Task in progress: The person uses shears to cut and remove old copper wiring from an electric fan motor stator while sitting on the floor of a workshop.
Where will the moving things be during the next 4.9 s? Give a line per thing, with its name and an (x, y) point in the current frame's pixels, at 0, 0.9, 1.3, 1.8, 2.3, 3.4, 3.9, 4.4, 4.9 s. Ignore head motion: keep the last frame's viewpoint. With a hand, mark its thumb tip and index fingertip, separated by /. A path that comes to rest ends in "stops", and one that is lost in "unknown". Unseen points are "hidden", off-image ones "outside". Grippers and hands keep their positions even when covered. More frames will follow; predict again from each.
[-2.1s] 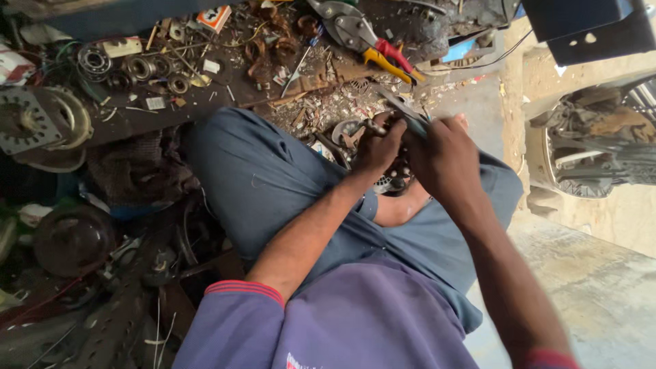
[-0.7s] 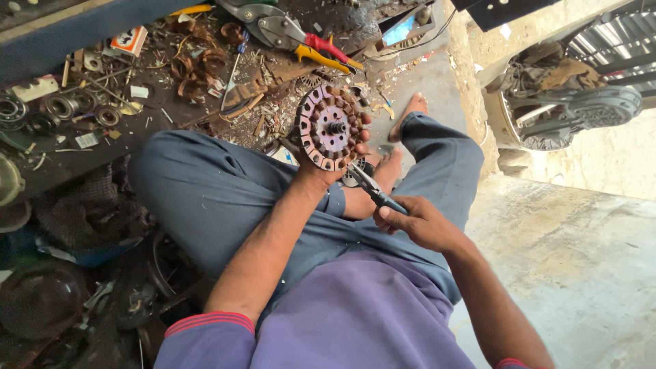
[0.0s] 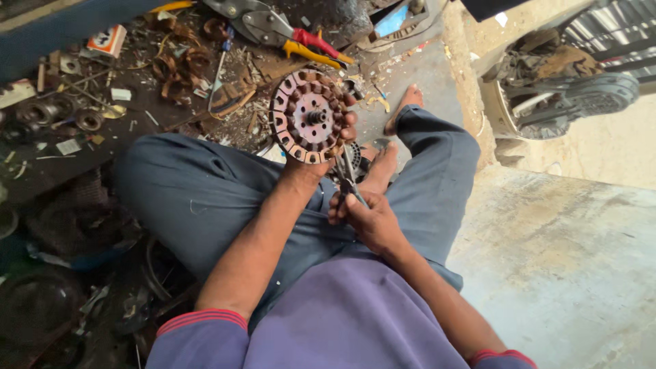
round fan motor stator: (311, 117) (352, 135) (348, 112) (345, 134) hidden (318, 118) (339, 123) (343, 123) (352, 140)
blue-handled long-nose pliers: (347, 184) (375, 188) (368, 165) (330, 101) (181, 38) (358, 188) (361, 185) (364, 184) (309, 97)
left hand: (300, 98)/(331, 85) (335, 120)/(332, 99) (334, 102)/(318, 72) (333, 112)/(329, 106) (340, 104)/(337, 103) (301, 102)/(333, 94) (329, 108)/(363, 93) (333, 112)/(322, 88) (341, 121)/(338, 115)
right hand: (350, 195)/(337, 198) (375, 204)/(377, 216) (368, 174)/(373, 171) (340, 125)/(355, 119) (210, 50)/(211, 34) (366, 198)/(359, 212) (374, 197)/(376, 224) (367, 191)/(369, 188) (328, 124)/(336, 116)

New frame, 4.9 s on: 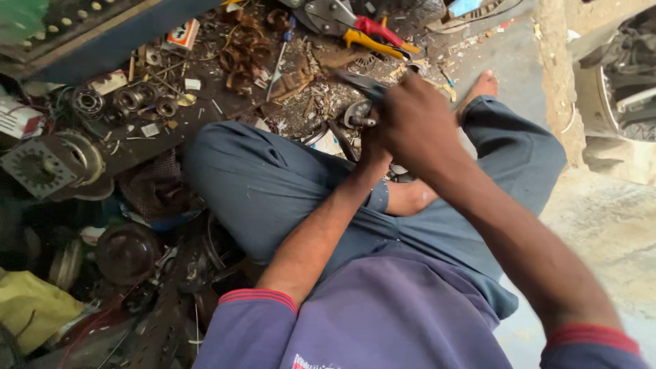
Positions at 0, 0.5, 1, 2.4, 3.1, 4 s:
round fan motor stator: (407, 133) (412, 145) (390, 100) (397, 103) (400, 119) hidden
blue-handled long-nose pliers: (367, 87) (305, 16) (431, 188) (426, 181) (421, 183) (330, 83)
left hand: (397, 112)/(394, 104) (391, 100)/(398, 100) (380, 78)/(423, 75) (391, 88)/(429, 83) (391, 99)/(425, 85) (403, 103)/(405, 104)
right hand: (383, 117)/(393, 110) (345, 42)/(345, 33) (431, 214)/(420, 212) (419, 191)/(412, 196) (414, 201)/(416, 209) (349, 107)/(361, 102)

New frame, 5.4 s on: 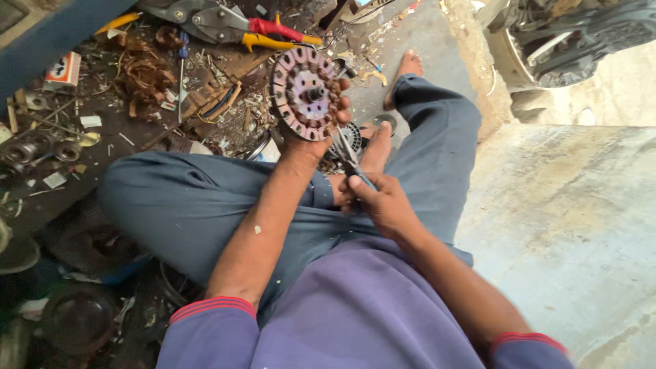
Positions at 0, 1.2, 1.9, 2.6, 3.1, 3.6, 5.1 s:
round fan motor stator: (306, 94) (321, 89) (301, 90) (336, 140) (292, 93) (296, 95) (307, 116)
blue-handled long-nose pliers: (353, 167) (355, 147) (403, 76) (129, 64) (349, 160) (352, 169) (341, 168)
left hand: (295, 81)/(327, 68) (303, 66)/(303, 44) (283, 78)/(312, 83) (304, 78)/(319, 79) (274, 81)/(305, 65) (274, 81)/(312, 65) (301, 101)/(333, 76)
right hand: (358, 179)/(349, 190) (348, 160)/(348, 170) (406, 99)/(412, 97) (163, 60)/(177, 52) (349, 178)/(346, 183) (358, 183)/(358, 198) (361, 175)/(358, 201)

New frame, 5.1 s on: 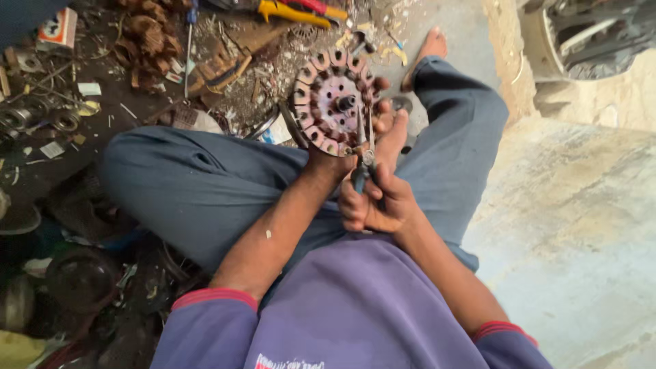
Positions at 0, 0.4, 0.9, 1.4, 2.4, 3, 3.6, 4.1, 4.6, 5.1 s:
round fan motor stator: (334, 104) (372, 99) (342, 78) (379, 113) (346, 70) (332, 77) (319, 83) (346, 92) (352, 70) (329, 86)
blue-handled long-nose pliers: (365, 162) (384, 164) (407, 99) (183, 24) (378, 127) (385, 155) (365, 149) (371, 164) (369, 138) (358, 155)
left hand: (329, 87)/(367, 63) (358, 83)/(352, 48) (325, 60)/(321, 56) (364, 58)/(361, 49) (327, 60)/(351, 51) (308, 64)/(347, 49) (296, 69)/(331, 45) (330, 74)/(335, 41) (341, 56)/(324, 26) (313, 61)/(332, 43)
right hand: (385, 171)/(379, 198) (369, 175)/(373, 186) (404, 118)/(413, 123) (212, 26)/(222, 17) (378, 146)/(373, 151) (395, 172)/(389, 185) (369, 162)/(364, 178) (368, 186)/(369, 193) (366, 145)/(384, 128) (364, 171)/(360, 187)

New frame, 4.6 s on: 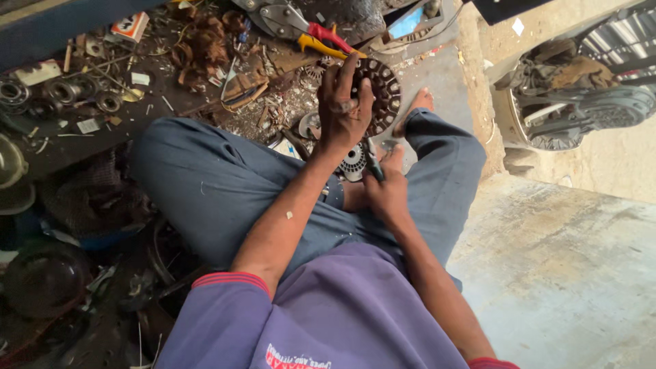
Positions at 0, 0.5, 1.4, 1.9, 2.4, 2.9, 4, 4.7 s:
round fan motor stator: (371, 97) (351, 107) (357, 106) (359, 106) (343, 109) (333, 110) (371, 147) (369, 161)
blue-handled long-nose pliers: (373, 162) (369, 171) (242, 45) (402, 119) (384, 179) (356, 175) (375, 101) (232, 29)
left hand: (363, 84)/(353, 57) (341, 83)/(359, 71) (369, 117)/(359, 96) (349, 89)/(369, 87) (327, 88)/(361, 83) (360, 91)/(390, 94) (393, 138)/(378, 107) (391, 126)/(383, 95)
right hand: (370, 168)/(387, 155) (373, 186)/(367, 202) (264, 50)/(270, 53) (393, 138)/(387, 140) (386, 192)/(385, 206) (352, 188)/(347, 198) (379, 119)/(392, 118) (261, 42)/(276, 37)

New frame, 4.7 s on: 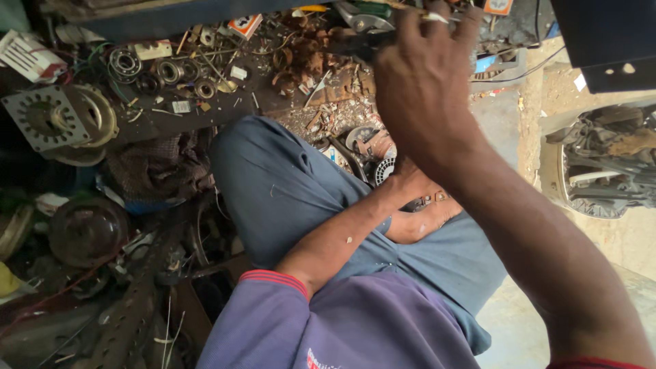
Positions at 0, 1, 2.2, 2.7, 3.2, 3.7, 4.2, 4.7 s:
round fan motor stator: (430, 195) (423, 152) (429, 141) (424, 149) (424, 152) (442, 169) (450, 174) (456, 175)
blue-handled long-nose pliers: (364, 45) (459, 221) hidden hidden hidden hidden hidden hidden
red and yellow handled shears: (367, 21) (367, 21) (367, 21) (392, 43) (530, 203) (503, 282) (502, 269) (474, 258)
left hand: (464, 167)/(464, 135) (419, 127)/(460, 130) (412, 121)/(437, 125) (416, 128)/(437, 134) (417, 131)/(431, 135) (450, 156)/(435, 132) (465, 166)/(452, 131) (470, 172)/(459, 136)
right hand: (389, 64)/(401, 63) (455, 238)/(445, 237) outside (407, 67)/(420, 32) (486, 238)/(485, 217) (498, 307)/(503, 310) (487, 311)/(479, 300) (476, 302)/(469, 295)

